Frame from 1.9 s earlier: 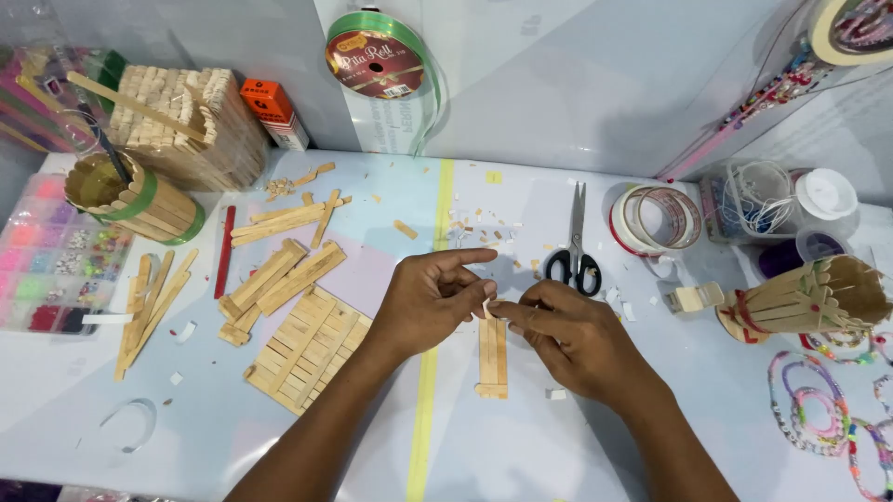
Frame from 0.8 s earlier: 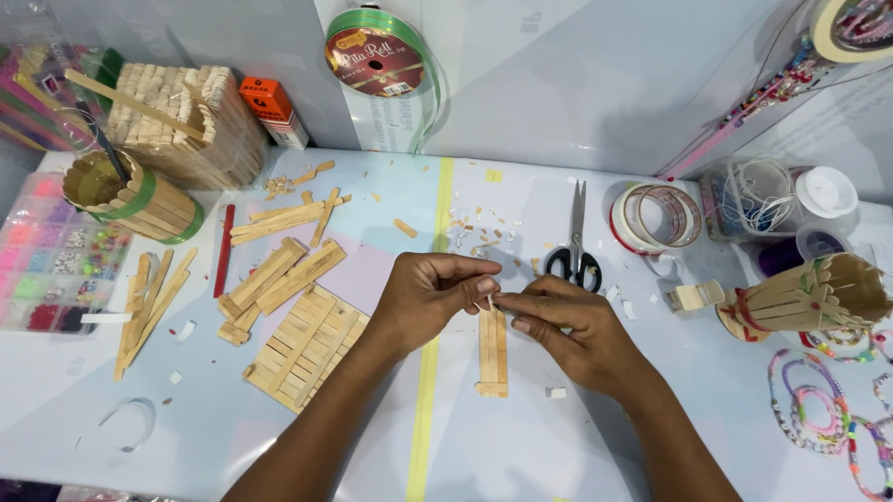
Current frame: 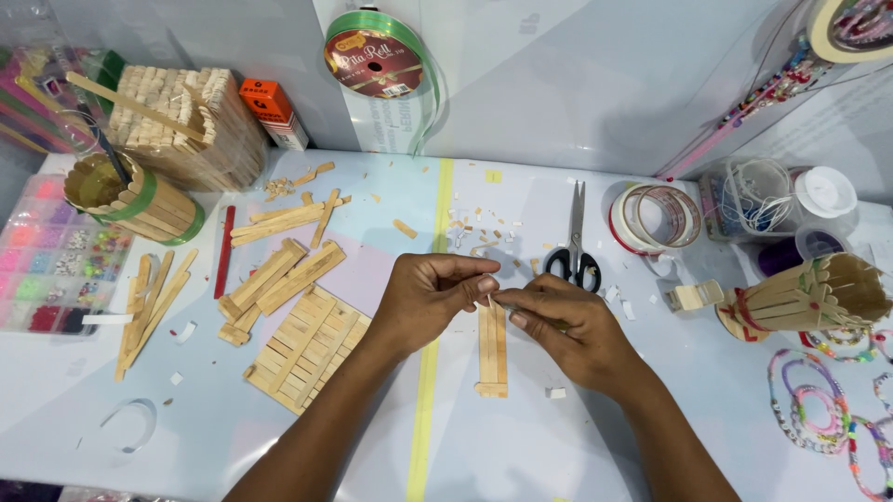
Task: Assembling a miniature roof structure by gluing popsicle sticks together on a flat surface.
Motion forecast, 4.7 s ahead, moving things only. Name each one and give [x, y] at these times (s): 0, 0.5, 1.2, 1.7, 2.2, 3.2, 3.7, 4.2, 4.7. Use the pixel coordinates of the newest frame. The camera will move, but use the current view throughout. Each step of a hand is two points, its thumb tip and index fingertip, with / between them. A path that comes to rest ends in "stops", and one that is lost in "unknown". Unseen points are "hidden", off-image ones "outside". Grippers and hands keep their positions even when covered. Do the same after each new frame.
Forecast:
short popsicle stick piece: [490, 298] [493, 298] [482, 312] [494, 310] [497, 317] [491, 276] [503, 282] [507, 281] [513, 288]
left hand: [491, 283]/[494, 267] [491, 284]/[497, 264] [497, 294]/[501, 264] [499, 292]/[504, 258] [505, 302]/[510, 267] [486, 270]/[493, 250] [495, 283]/[498, 260] [500, 286]/[502, 263] [506, 291]/[508, 270]
right hand: [518, 315]/[495, 295] [524, 315]/[504, 290] [587, 271]/[574, 240] [533, 322]/[517, 276] [548, 308]/[528, 279] [558, 290]/[548, 265] [512, 304]/[517, 285] [521, 300]/[523, 283] [537, 295]/[532, 284]

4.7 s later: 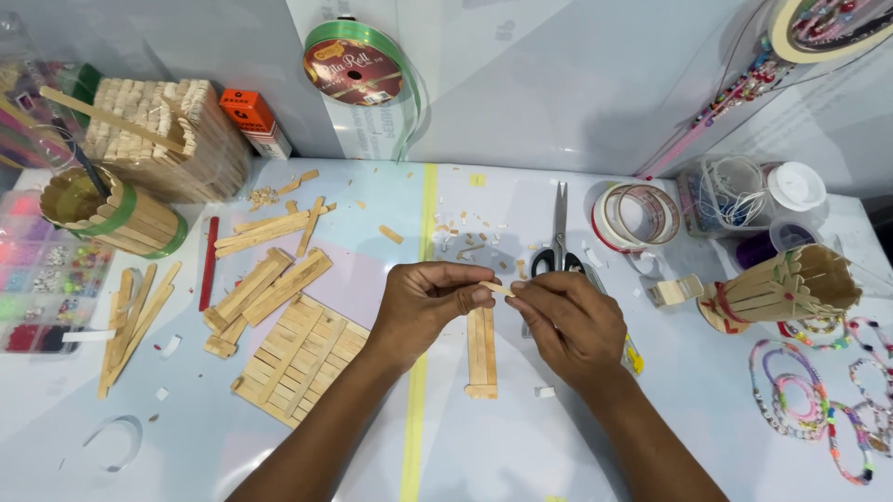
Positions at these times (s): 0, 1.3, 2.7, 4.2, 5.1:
short popsicle stick piece: [497, 289] [545, 253] [511, 295] [487, 304] [484, 309]
narrow popsicle stick panel: [481, 350] [484, 325] [482, 296] stops
left hand: [490, 292]/[491, 272] [426, 338]/[509, 300] [489, 369]/[465, 309] [482, 370]/[483, 317] [476, 372]/[482, 320]
right hand: [520, 295]/[515, 285] [562, 265]/[562, 255] [512, 293]/[509, 293] [504, 299]/[502, 305] [501, 304]/[496, 311]

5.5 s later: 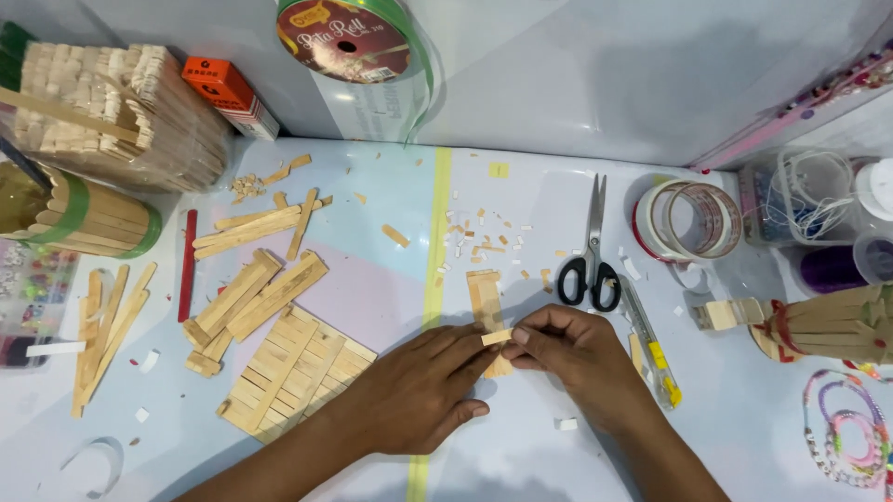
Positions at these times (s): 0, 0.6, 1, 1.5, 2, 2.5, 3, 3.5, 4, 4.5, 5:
short popsicle stick piece: [497, 336] [507, 322] [501, 334] [499, 336] [500, 347] [506, 386] [505, 389] [508, 389] [504, 378] [502, 381] [503, 363]
left hand: [487, 409]/[497, 348] [467, 349]/[467, 337] [487, 341]/[483, 331] [485, 344]/[481, 334] [491, 351]/[487, 341] [464, 349]/[486, 343] [467, 345]/[485, 347] [471, 329]/[492, 347] [483, 336]/[486, 352] [491, 331]/[492, 349] [494, 342]/[502, 339]
right hand: [516, 332]/[510, 339] [529, 322]/[524, 325] [522, 333]/[516, 336] [519, 336]/[516, 322] [519, 356]/[509, 338] [519, 389]/[516, 379] [517, 392]/[517, 384] [520, 393]/[519, 384] [517, 387]/[513, 374] [515, 388]/[512, 376] [519, 366]/[511, 358]

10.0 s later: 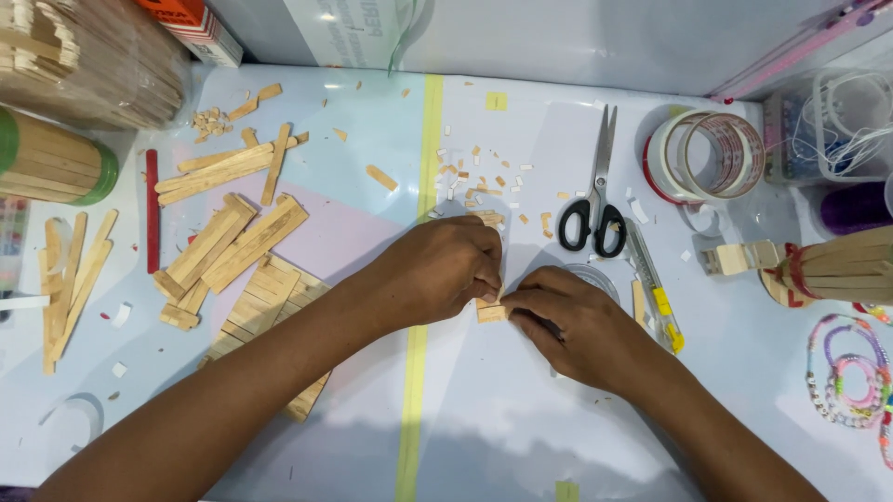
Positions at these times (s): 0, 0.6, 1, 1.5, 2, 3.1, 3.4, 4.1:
left hand: [488, 289]/[500, 283] [487, 289]/[499, 285] [487, 289]/[499, 285] [488, 291]/[501, 285] [489, 291]/[500, 284] [490, 288]/[494, 295] [468, 234]/[484, 248] [481, 223]/[488, 196]
right hand: [517, 317]/[502, 308] [515, 315]/[500, 307] [517, 315]/[500, 306] [521, 315]/[506, 303] [517, 319]/[498, 320] [543, 310]/[516, 300] [524, 319]/[514, 310] [520, 318]/[518, 300]

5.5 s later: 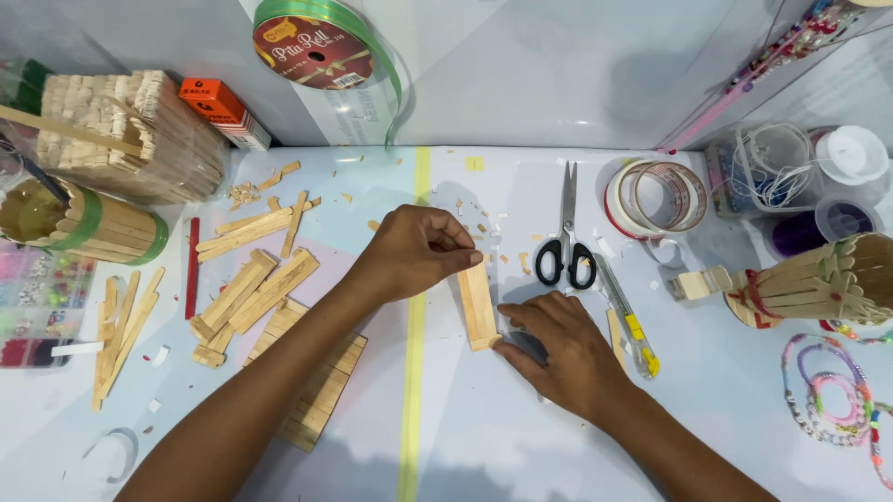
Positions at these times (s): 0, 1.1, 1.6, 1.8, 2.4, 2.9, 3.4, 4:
short popsicle stick piece: [484, 343] [534, 304] [547, 302] [551, 294] [585, 283] [603, 269] [591, 275] [555, 293]
narrow popsicle stick panel: [476, 300] [482, 302] [501, 305] [505, 295] [539, 278] [558, 249] [549, 246] [510, 273]
square popsicle stick panel: [300, 371] [300, 371] [300, 371] [300, 371] [300, 371] [299, 374] [344, 369] [455, 387]
left hand: [481, 256]/[467, 260] [441, 301]/[440, 307] [452, 316]/[443, 323] [443, 324]/[439, 318] [295, 277]/[283, 283] [263, 346]/[246, 346] [316, 373]/[285, 330] [434, 355]/[451, 325]
right hand: [497, 347]/[501, 310] [525, 311]/[523, 315] [543, 301]/[542, 296] [555, 294]/[554, 281] [580, 286]/[583, 276] [599, 275]/[608, 267] [584, 281]/[590, 268] [550, 299]/[549, 281]

